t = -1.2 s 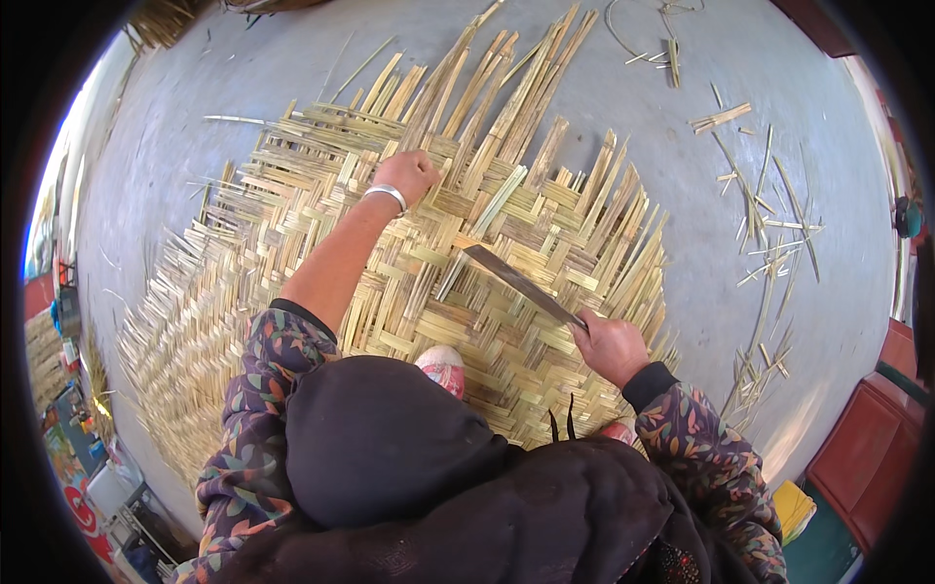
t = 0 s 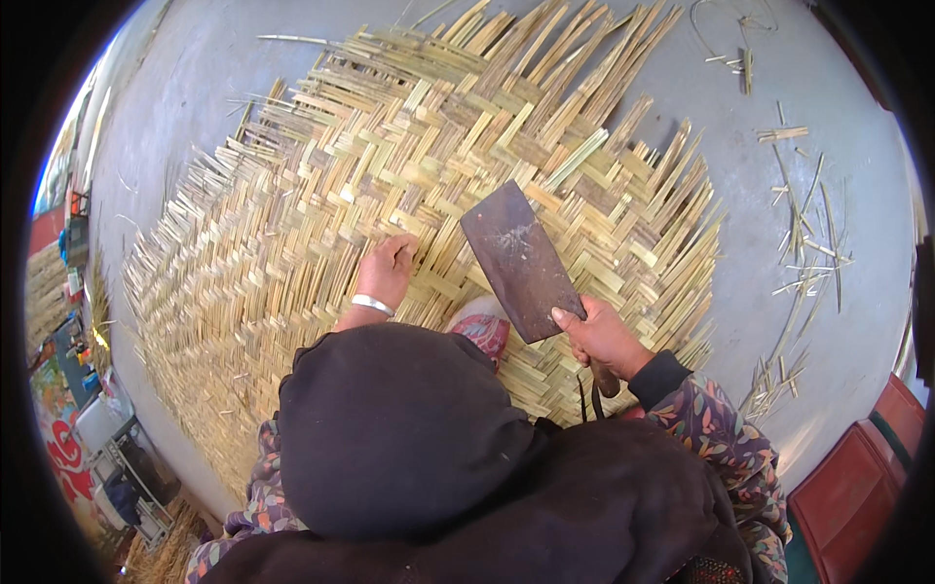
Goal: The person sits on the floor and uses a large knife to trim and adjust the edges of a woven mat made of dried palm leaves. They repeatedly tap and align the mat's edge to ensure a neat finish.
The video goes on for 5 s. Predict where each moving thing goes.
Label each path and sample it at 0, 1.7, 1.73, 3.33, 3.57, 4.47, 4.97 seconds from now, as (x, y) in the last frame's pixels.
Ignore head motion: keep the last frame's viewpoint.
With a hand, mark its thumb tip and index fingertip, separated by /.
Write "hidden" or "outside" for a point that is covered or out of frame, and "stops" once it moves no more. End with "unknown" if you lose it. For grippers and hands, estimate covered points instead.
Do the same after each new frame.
large rusty cleaver: (529, 273) (484, 294) (483, 294) (542, 255) (541, 256) (429, 201) (424, 199)
left hand: (408, 248)/(409, 240) (398, 245)/(404, 243) (397, 245)/(404, 242) (417, 244)/(402, 268) (415, 251)/(402, 275) (418, 254)/(425, 257) (423, 254)/(428, 259)
right hand: (554, 312)/(557, 319) (502, 326)/(516, 336) (501, 325)/(516, 335) (565, 293)/(582, 306) (564, 295)/(582, 308) (457, 245)/(475, 249) (450, 242)/(466, 246)

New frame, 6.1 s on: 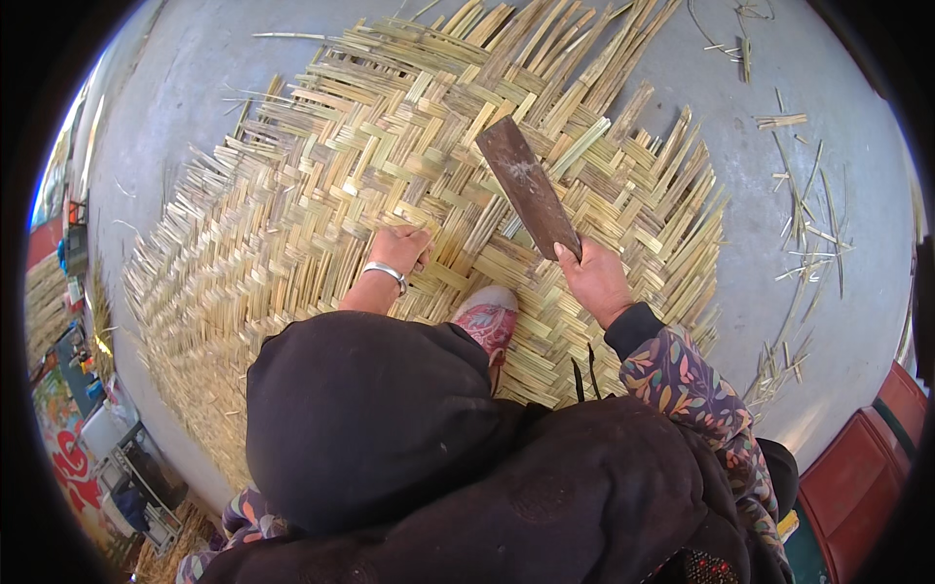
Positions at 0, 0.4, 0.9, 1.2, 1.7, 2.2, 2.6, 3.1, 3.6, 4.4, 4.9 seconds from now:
large rusty cleaver: (533, 197) (532, 196) (533, 196) (536, 199) (532, 197) (535, 208) (544, 217) (585, 215) (585, 214) (588, 217) (571, 219)
left hand: (429, 225)/(429, 247) (433, 220)/(433, 238) (428, 218)/(408, 214) (444, 218)/(418, 183) (455, 214)/(422, 176) (446, 215)/(419, 177) (465, 195)/(437, 158) (524, 138)/(532, 113) (537, 132)/(538, 109) (567, 89)/(557, 79) (571, 66)/(563, 63)
right hand: (556, 245)/(563, 245) (556, 244)/(565, 243) (558, 245)/(566, 242) (559, 246)/(569, 237) (556, 246)/(566, 241) (568, 268)/(577, 264) (581, 276)/(585, 266) (596, 271)/(603, 261) (597, 269)/(602, 259) (601, 271)/(607, 268) (589, 277)/(593, 271)

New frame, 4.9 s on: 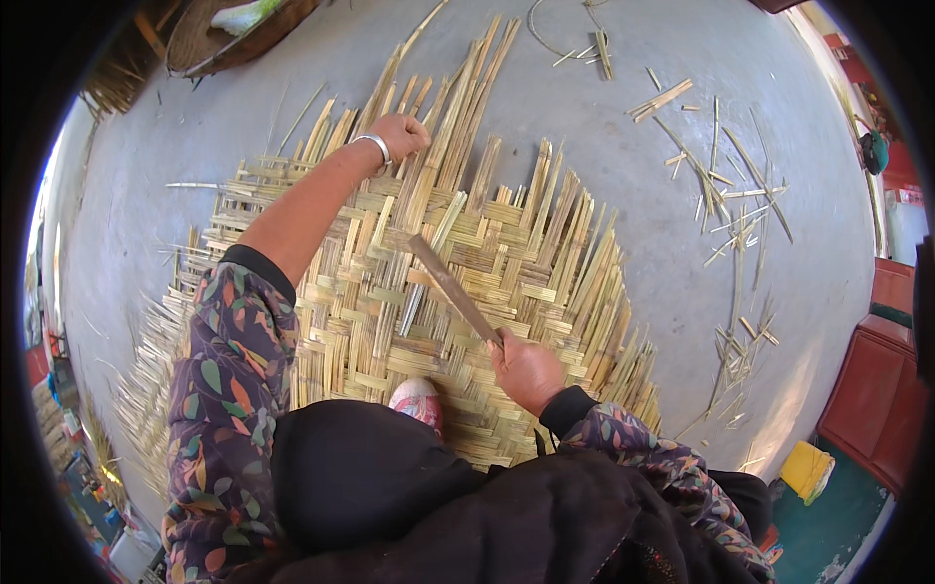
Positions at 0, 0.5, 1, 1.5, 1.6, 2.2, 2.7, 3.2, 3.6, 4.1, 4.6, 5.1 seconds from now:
large rusty cleaver: (460, 298) (434, 326) (466, 178) (469, 178) (470, 179) (472, 176) (439, 265) (426, 226) (427, 199) (437, 205) (433, 230) (409, 166)
thin dried strip offcuts: hidden (465, 73) (479, 56) (473, 57) (471, 57) (542, 8) (415, 18) stops
short tan and pale strip offcuts: hidden hidden hidden hidden hidden hidden (436, 93) (438, 88) (435, 80) (430, 104) (366, 17) (366, 17)
bunch of brownish strip offcuts: hidden hidden hidden hidden hidden hidden hidden hidden hidden hidden (386, 108) (389, 87)
left hand: (427, 144)/(421, 143) (458, 119)/(433, 108) (476, 73)/(478, 82) (466, 77)/(471, 94) (465, 79)/(468, 97) (549, 33)/(528, 43) (420, 113)/(406, 107) (439, 119)/(424, 121) (437, 109)/(432, 112) (430, 107)/(421, 127) (392, 61)/(371, 75) (409, 72)/(400, 84)
right hand: (490, 348)/(498, 338) (472, 378)/(473, 331) (525, 238)/(513, 186) (519, 230)/(509, 179) (518, 228)/(507, 180) (499, 218)/(499, 178) (504, 310)/(484, 264) (493, 271)/(472, 223) (489, 244)/(472, 200) (480, 241)/(470, 199) (498, 274)/(479, 227) (481, 209)/(460, 165)

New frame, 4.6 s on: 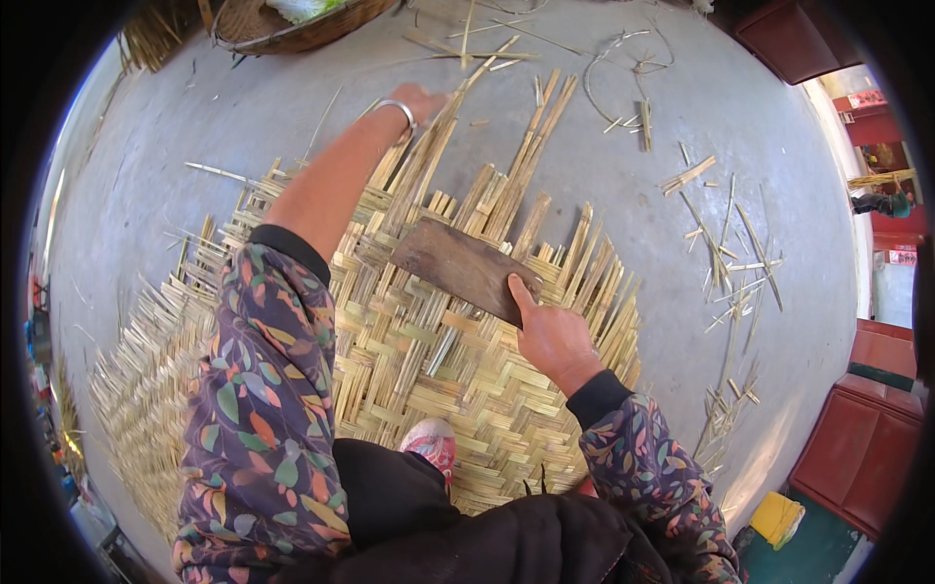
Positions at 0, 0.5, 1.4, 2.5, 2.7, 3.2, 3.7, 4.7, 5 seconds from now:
large rusty cleaver: (473, 274) (462, 207) (468, 215) (454, 196) (440, 224) (494, 344) (481, 349) (554, 337) (455, 344)
bunch of brownish strip offcuts: (437, 139) (447, 119) (482, 128) (566, 31) (570, 28) (498, 99) (498, 99) hidden hidden
left hand: (454, 93)/(427, 101) (468, 108)/(455, 118) (481, 135)/(468, 141) (568, 47)/(553, 60) (506, 38)/(506, 24) (261, 385)/(233, 396) (327, 479)/(296, 484) (329, 478)/(304, 485) (335, 484)/(316, 488)
right hand: (531, 327)/(518, 279) (526, 263)/(511, 217) (505, 255)/(501, 213) (476, 226)/(477, 202) (498, 274)/(487, 233) (549, 394)/(533, 348) (537, 402)/(516, 363) (411, 379)/(403, 383) (361, 390)/(361, 396)

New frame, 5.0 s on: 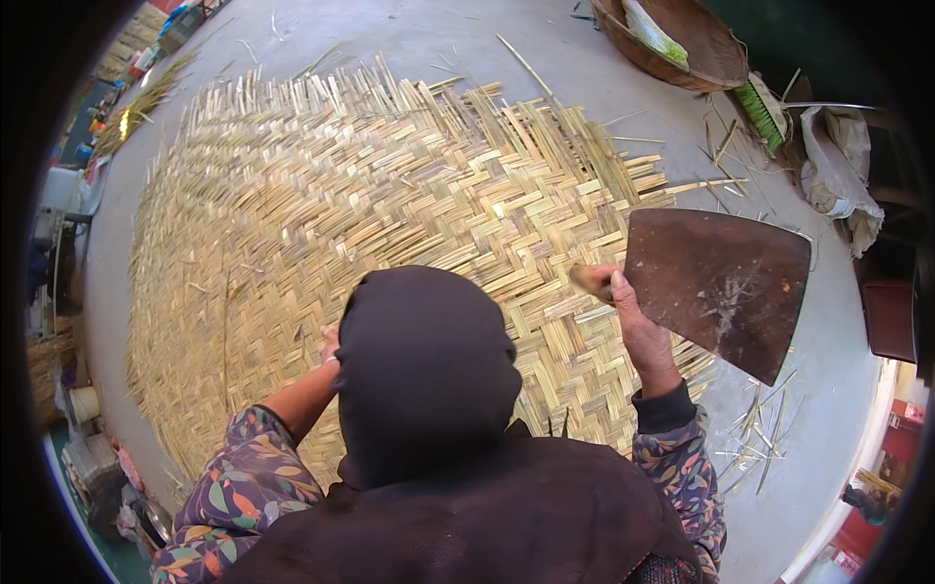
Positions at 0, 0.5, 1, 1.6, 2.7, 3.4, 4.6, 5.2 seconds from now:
large rusty cleaver: (706, 289) (612, 109) (530, 166) (498, 117) (566, 101) (485, 130) (493, 100) (446, 159)
left hand: (364, 349)/(339, 339) (382, 225)/(372, 199) unknown
right hand: (616, 273)/(595, 279) (510, 126)/(503, 160) (464, 178)/(465, 177) (466, 158)/(460, 165) (456, 153)/(449, 163) (441, 175)/(436, 186) (413, 174)/(403, 184) (410, 194)/(405, 203)

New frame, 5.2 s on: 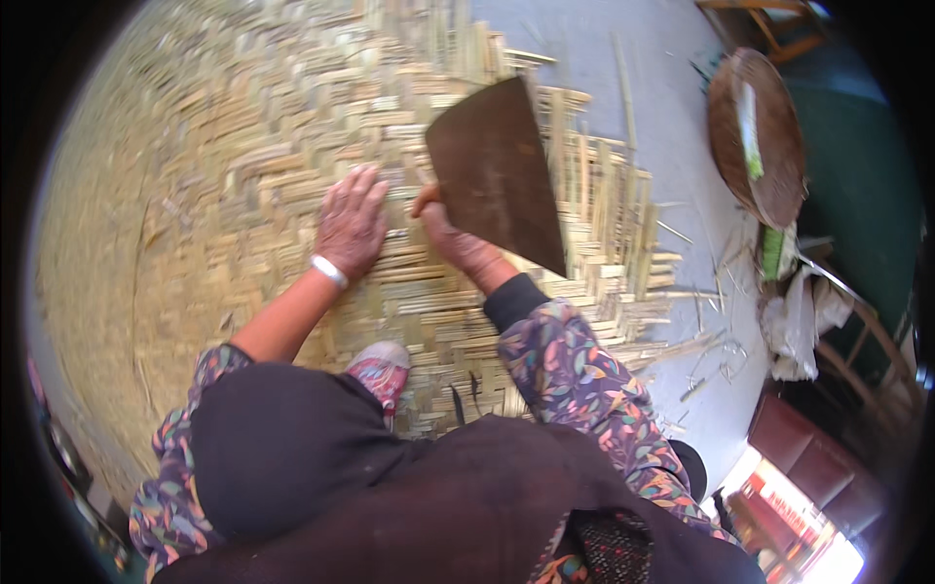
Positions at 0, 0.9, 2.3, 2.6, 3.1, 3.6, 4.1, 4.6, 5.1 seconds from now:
large rusty cleaver: (494, 178) (690, 219) (442, 275) (433, 280) (437, 276) (448, 273) (425, 243) (389, 234) (379, 209)
left hand: (378, 215)/(382, 182) (370, 214)/(378, 180) (345, 214)/(326, 213) (356, 210)/(331, 211) (349, 207)/(320, 212) (328, 210)/(302, 212) (346, 205)/(339, 208) (353, 206)/(341, 208) (356, 216)/(346, 217)
right hand: (426, 200)/(415, 210) (572, 196)/(558, 195) (481, 336)/(484, 333) (477, 341)/(480, 336) (478, 338)/(481, 334) (477, 324)/(485, 323) (440, 298)/(440, 289) (395, 289)/(393, 289) (386, 260)/(390, 256)

